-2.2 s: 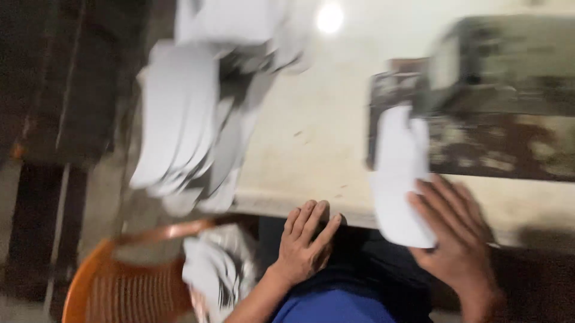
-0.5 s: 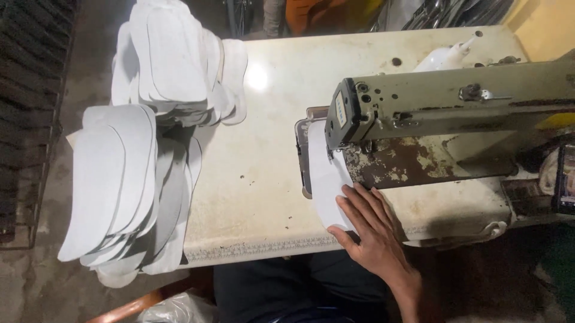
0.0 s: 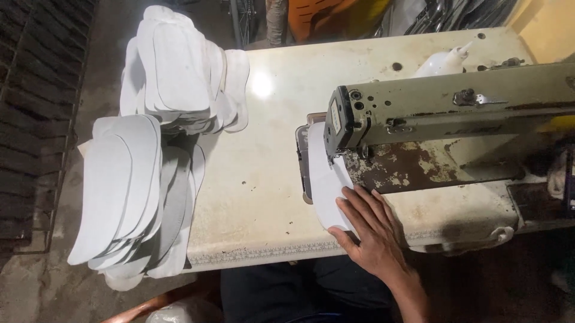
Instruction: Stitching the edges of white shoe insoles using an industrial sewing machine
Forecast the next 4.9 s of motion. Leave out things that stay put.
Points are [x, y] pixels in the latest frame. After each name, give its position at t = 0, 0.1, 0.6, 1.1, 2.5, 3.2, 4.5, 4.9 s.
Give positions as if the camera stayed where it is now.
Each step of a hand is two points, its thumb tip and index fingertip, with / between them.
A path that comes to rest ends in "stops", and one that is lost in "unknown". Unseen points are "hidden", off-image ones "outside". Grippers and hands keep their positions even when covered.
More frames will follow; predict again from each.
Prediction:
white shoe insole: [329, 177] [329, 178] [333, 177] [359, 164] [383, 151] [379, 142] [382, 129] [395, 110]
white shoe insole: hidden hidden [241, 217] [264, 215] [295, 218] [297, 219] [331, 243] [340, 236]
right hand: [331, 229]/[337, 199] [331, 229]/[338, 199] [333, 231]/[338, 202] [336, 224]/[341, 195] [339, 214]/[350, 188] [339, 213]/[349, 186] [349, 215]/[349, 185] [345, 218]/[348, 188]

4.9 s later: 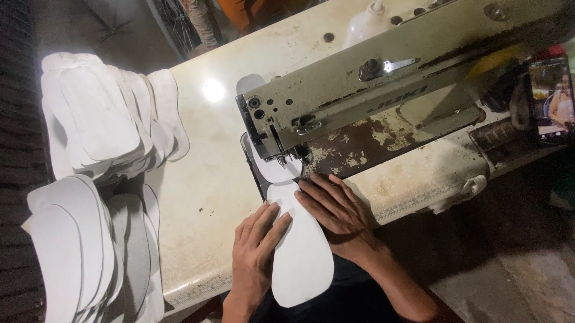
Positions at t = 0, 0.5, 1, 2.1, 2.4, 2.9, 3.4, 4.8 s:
white shoe insole: [265, 136] [265, 136] [265, 136] [265, 136] [265, 136] [253, 97] [114, 95] [93, 109]
white shoe insole: [298, 243] [299, 240] [299, 234] [297, 218] [296, 218] [290, 206] [284, 193] [270, 170]
left hand: [286, 238]/[287, 217] [283, 231]/[286, 204] [287, 227]/[286, 200] [282, 215]/[285, 187] [261, 204]/[264, 174] [262, 150]/[263, 132] [114, 160]/[110, 138] [279, 212]/[264, 173]
right hand: [302, 222]/[296, 191] [304, 224]/[297, 192] [305, 224]/[298, 192] [312, 212]/[304, 193] [304, 231]/[303, 198] [305, 228]/[299, 197] [331, 220]/[295, 201] [292, 222]/[290, 189]

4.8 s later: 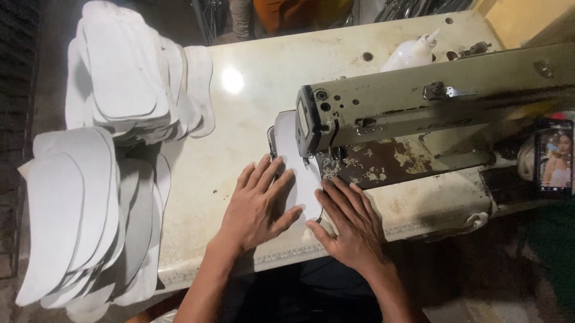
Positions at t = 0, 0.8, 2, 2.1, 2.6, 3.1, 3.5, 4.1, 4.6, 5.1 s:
white shoe insole: [299, 168] [293, 157] [295, 142] [293, 142] [283, 139] [280, 141] [269, 146] [269, 185] [298, 203] [312, 201]
left hand: [301, 211]/[292, 170] [297, 187]/[293, 145] [299, 178]/[288, 142] [299, 177]/[287, 141] [298, 177]/[280, 144] [303, 176]/[279, 150] [293, 179]/[272, 147] [293, 213]/[279, 184] [317, 247]/[301, 216] [324, 261]/[325, 230]
right hand: [309, 223]/[315, 190] [303, 209]/[312, 183] [313, 198]/[318, 173] [314, 198]/[319, 173] [319, 200]/[325, 175] [321, 203]/[326, 177] [321, 202]/[325, 177] [318, 203]/[332, 173] [322, 202]/[324, 178] [324, 199]/[325, 178]

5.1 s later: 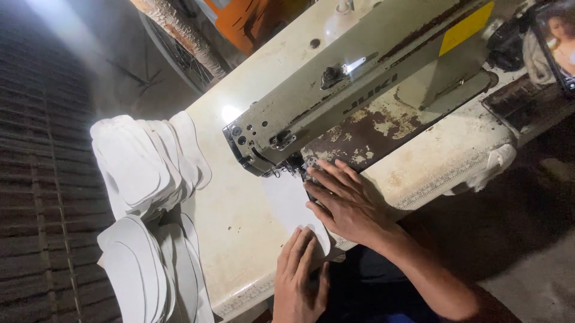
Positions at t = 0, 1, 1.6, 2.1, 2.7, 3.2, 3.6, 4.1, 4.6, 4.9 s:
white shoe insole: [297, 211] [289, 197] [288, 188] [284, 181] [278, 170] [273, 162] [268, 153] [264, 149] [258, 145] [254, 144]
left hand: [327, 263]/[316, 235] [323, 238]/[306, 215] [318, 226]/[300, 204] [312, 219]/[295, 198] [303, 210]/[288, 191] [297, 203]/[285, 186] [294, 200]/[282, 183] [290, 193]/[279, 179] [272, 190]/[275, 180] [269, 184]/[270, 177]

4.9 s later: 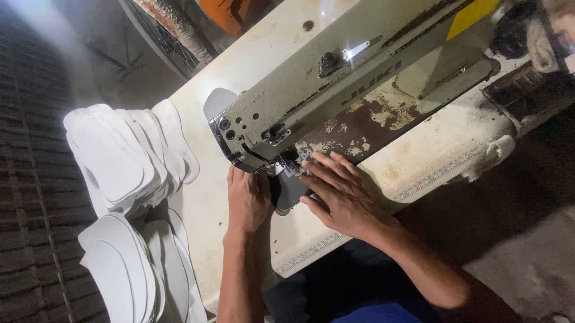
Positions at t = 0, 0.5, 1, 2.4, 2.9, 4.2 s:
white shoe insole: [244, 135] [234, 146] [225, 179] [298, 228] [306, 218] [298, 207]
left hand: [261, 177]/[262, 170] [264, 176]/[261, 178] [268, 182]/[258, 185] [288, 266]/[312, 249] [294, 256]/[320, 232] [295, 240]/[298, 219]
right hand: [303, 199]/[300, 179] [303, 199]/[300, 180] [303, 199]/[301, 181] [329, 217]/[297, 192] [315, 214]/[296, 188] [324, 239]/[293, 194]

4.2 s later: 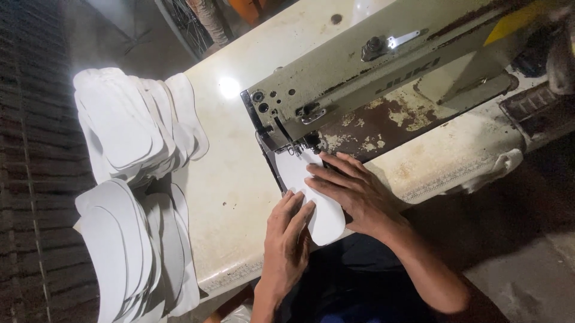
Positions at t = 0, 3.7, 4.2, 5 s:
white shoe insole: [309, 193] [251, 152] [249, 154] [235, 141]
white shoe insole: hidden hidden [232, 220] [225, 186]
right hand: [328, 228]/[306, 179] [302, 204]/[296, 182] [306, 208]/[301, 181] [246, 271]/[244, 259]

